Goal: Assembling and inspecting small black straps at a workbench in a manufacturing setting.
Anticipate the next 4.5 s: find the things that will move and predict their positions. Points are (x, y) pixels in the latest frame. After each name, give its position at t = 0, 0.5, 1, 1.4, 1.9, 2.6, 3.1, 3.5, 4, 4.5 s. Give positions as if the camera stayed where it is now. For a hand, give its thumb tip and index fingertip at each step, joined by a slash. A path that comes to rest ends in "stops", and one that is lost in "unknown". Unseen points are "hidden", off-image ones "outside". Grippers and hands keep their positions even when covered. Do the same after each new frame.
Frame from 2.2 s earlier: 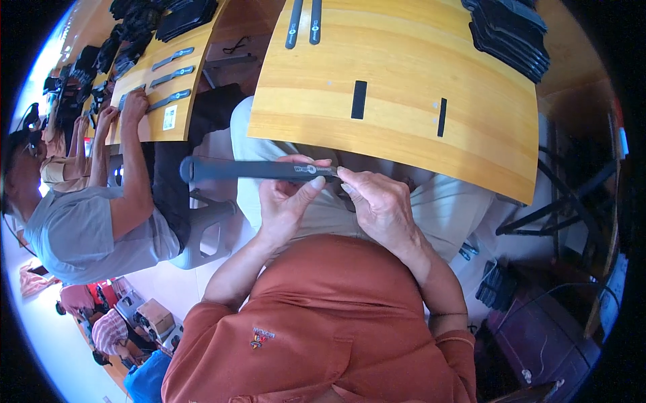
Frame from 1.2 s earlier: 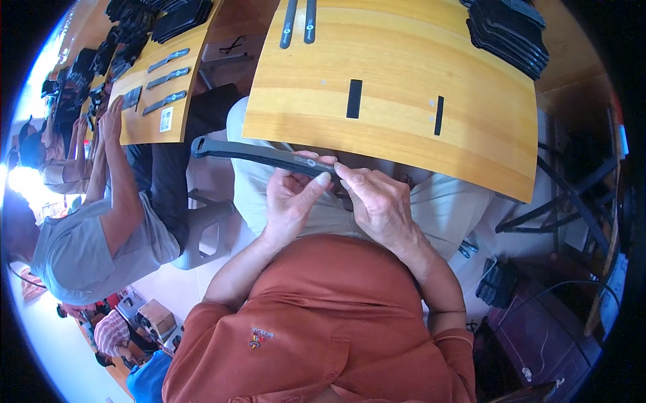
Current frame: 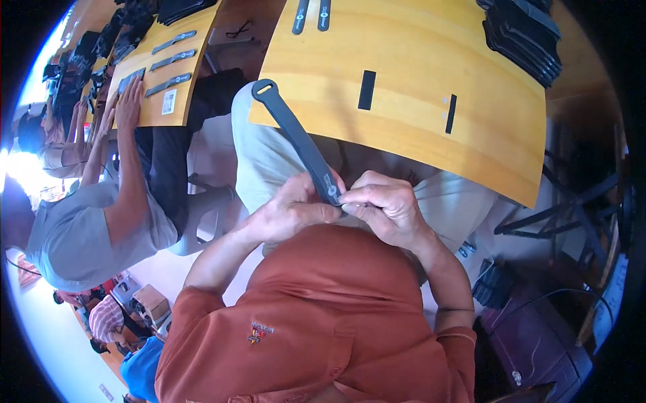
stack of dark gray straps: (300, 143) (311, 142) (323, 160) (284, 159) (277, 152) (252, 140) (258, 130) (255, 140) (251, 156) (257, 151)
dark gray strap with logo: hidden hidden (413, 67) outside (363, 1) (353, 6) stops
small metal pick tool: hidden hidden (517, 27) (426, 26) (354, 42) (353, 45) (333, 163) stops
left hand: (334, 213)/(342, 193) (321, 218)/(330, 214) (282, 223)/(288, 221) (280, 225)/(291, 212) (282, 197)/(307, 188) (297, 181)/(306, 163) (309, 157)/(307, 126) (311, 164)/(309, 134) (320, 166)/(310, 139) (319, 164)/(312, 141)
right hand: (347, 206)/(343, 198) (334, 211)/(333, 208) (478, 11)/(474, 8) outside (359, 40)/(359, 34) (352, 52)/(355, 36) (340, 173)/(336, 158) (340, 175)/(336, 161) (344, 174)/(341, 157) (345, 169)/(336, 149)

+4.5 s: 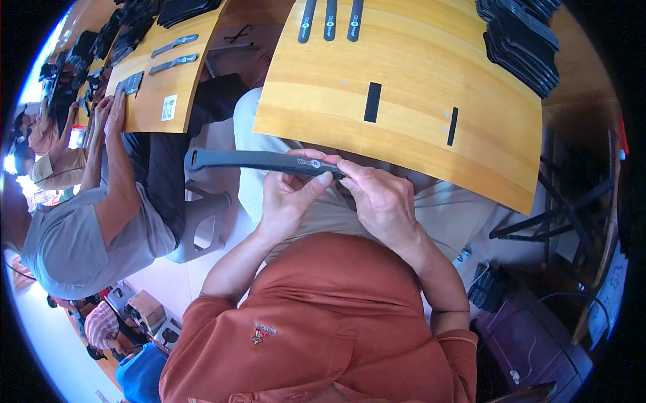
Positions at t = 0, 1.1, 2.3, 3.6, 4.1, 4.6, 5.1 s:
stack of dark gray straps: (262, 161) (286, 173) (334, 180) (291, 167) (275, 171) (269, 153) (266, 164)
dark gray strap with logo: hidden hidden (412, 138) (387, 2) (379, 6) (383, 24) (383, 24)
small metal pick tool: (341, 175) hidden hidden (377, 40) (367, 93) (348, 177) (343, 189)
left hand: (325, 176)/(318, 152) (331, 229)/(335, 204) (306, 229)/(310, 231) (306, 214)/(317, 202) (313, 211)/(317, 193) (324, 178)/(324, 158) (322, 184)/(320, 164)
right hand: (350, 180)/(342, 161) (352, 231)/(342, 222) (470, 105)/(459, 111) (381, 39)/(382, 40) (376, 56)/(384, 39) (359, 187)/(352, 165) (354, 200)/(350, 183)

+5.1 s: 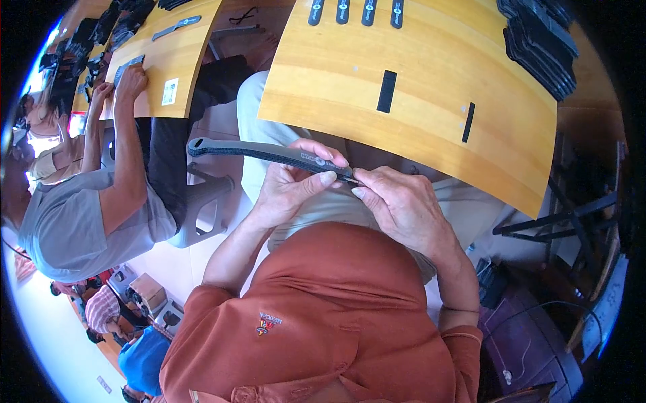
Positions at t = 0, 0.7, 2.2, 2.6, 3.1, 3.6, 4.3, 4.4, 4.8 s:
stack of dark gray straps: (271, 152) (268, 155) (268, 169) (271, 172) (271, 182) (272, 183) (282, 165) (283, 168) (283, 175)
left hand: (329, 176)/(328, 154) (327, 179)/(325, 157) (332, 172)/(321, 151) (335, 178)/(328, 161) (336, 179)/(327, 164) (341, 193)/(333, 176) (350, 200)/(345, 182) (353, 200)/(347, 181) (356, 200)/(346, 182)
right hand: (362, 193)/(358, 175) (359, 193)/(357, 174) (357, 188)/(349, 166) (366, 195)/(352, 174) (366, 192)/(349, 168) (371, 205)/(352, 183) (376, 213)/(353, 186) (375, 211)/(356, 184) (374, 207)/(358, 181)

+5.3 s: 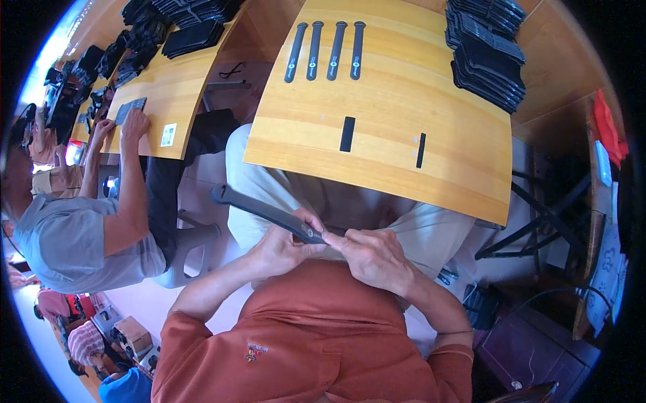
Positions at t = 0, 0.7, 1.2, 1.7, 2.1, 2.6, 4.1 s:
stack of dark gray straps: (268, 213) (280, 197) (281, 196) (303, 193) (322, 197) (269, 204) (247, 191)
dark gray strap with logo: hidden hidden hidden hidden hidden (446, 19) (375, 61)
left hand: (323, 244)/(315, 227) (315, 247)/(317, 228) (318, 250)/(319, 231) (315, 259)/(319, 252) (300, 260)/(312, 257) (259, 258)/(267, 256) (285, 220)/(293, 208)
right hand: (346, 248)/(324, 232) (333, 250)/(320, 232) (329, 240)/(330, 236) (312, 255)/(315, 245) (316, 252)/(316, 245) (509, 42)/(509, 42) (354, 131)/(352, 119)

